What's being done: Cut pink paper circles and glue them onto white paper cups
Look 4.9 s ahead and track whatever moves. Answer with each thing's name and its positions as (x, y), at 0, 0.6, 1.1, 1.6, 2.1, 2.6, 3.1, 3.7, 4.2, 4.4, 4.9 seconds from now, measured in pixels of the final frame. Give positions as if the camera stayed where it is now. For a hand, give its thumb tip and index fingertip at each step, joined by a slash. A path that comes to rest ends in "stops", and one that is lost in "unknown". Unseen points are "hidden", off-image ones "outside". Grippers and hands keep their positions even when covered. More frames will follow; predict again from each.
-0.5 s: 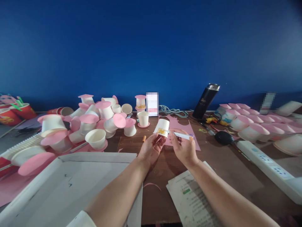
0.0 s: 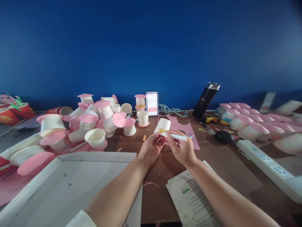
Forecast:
left hand: (158, 133)/(159, 132) (159, 134)/(160, 133) (160, 134)/(161, 133) (161, 134)/(162, 134) (164, 135)/(165, 135) (164, 134)/(166, 137) (165, 135)/(166, 136) (165, 135)/(167, 137) (164, 134)/(165, 137) (164, 134)/(165, 137) (160, 133)/(161, 134)

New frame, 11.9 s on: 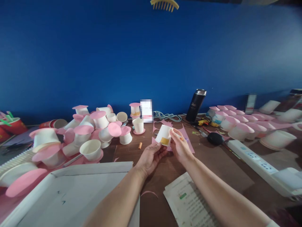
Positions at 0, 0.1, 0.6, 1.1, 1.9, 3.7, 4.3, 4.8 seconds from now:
white paper cup with orange drawing: (164, 136) (165, 136) (164, 136) (159, 139) (157, 137) hidden (155, 134) (156, 135)
white marker with orange end: (177, 135) (177, 136) (176, 137) (171, 137) (174, 129) (165, 169) (174, 136) (173, 138)
left hand: (162, 143)/(164, 142) (162, 143)/(165, 143) (155, 137)/(161, 138) (151, 136)/(156, 135) (150, 136)/(152, 138) unknown
right hand: (171, 131)/(170, 129) (171, 131)/(171, 129) (170, 132)/(168, 130) (166, 135)/(165, 131) (177, 128)/(172, 125) (165, 157)/(157, 153) (169, 136)/(166, 130) (168, 137)/(164, 132)

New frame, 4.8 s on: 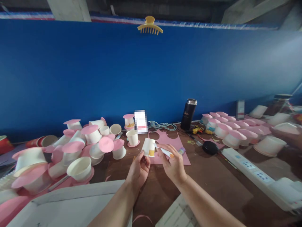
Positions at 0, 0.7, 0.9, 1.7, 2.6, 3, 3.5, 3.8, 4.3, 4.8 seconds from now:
white paper cup with orange drawing: (149, 148) (150, 147) (150, 147) (150, 148) (150, 148) (150, 148) (150, 148) (150, 148) (154, 152) (149, 153)
white marker with orange end: (165, 151) (165, 151) (166, 151) (166, 151) (165, 151) (165, 152) (165, 152) (173, 143) (164, 145) (167, 147)
left hand: (143, 152)/(142, 153) (144, 152)/(143, 153) (144, 152)/(143, 154) (144, 153)/(142, 154) (144, 152)/(143, 153) (144, 152)/(143, 153) (143, 152)/(142, 153) (144, 152)/(143, 153) (146, 152)/(147, 153) (150, 154)/(148, 151)
right hand: (160, 151)/(156, 145) (160, 150)/(156, 144) (160, 149)/(157, 144) (160, 150)/(157, 145) (159, 150)/(156, 147) (158, 150)/(156, 147) (158, 151)/(156, 148) (168, 141)/(167, 137) (160, 145)/(161, 139) (159, 145)/(162, 139)

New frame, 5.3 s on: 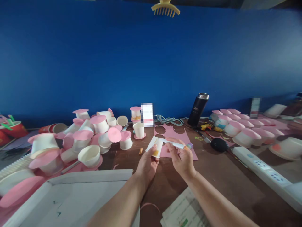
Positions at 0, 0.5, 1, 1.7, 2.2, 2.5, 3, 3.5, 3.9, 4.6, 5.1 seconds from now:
white marker with orange end: (176, 145) (175, 145) (175, 145) (174, 145) (175, 145) (175, 145) (175, 145) (174, 146) (173, 147) (171, 148) (177, 145)
right hand: (169, 145)/(166, 140) (167, 145)/(164, 141) (167, 145)/(164, 141) (168, 145)/(165, 141) (168, 144)/(164, 142) (168, 144)/(164, 141) (168, 144)/(164, 141) (167, 145)/(164, 142) (165, 146)/(163, 143) (164, 147)/(161, 144) (168, 145)/(165, 142)

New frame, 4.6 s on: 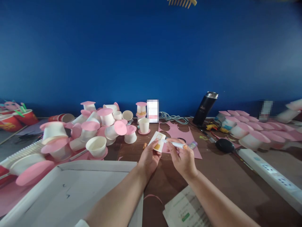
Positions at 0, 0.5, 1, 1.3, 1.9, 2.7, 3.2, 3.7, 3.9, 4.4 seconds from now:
white marker with orange end: (177, 144) (183, 142) (178, 144) (177, 144) (177, 144) (179, 143) stops

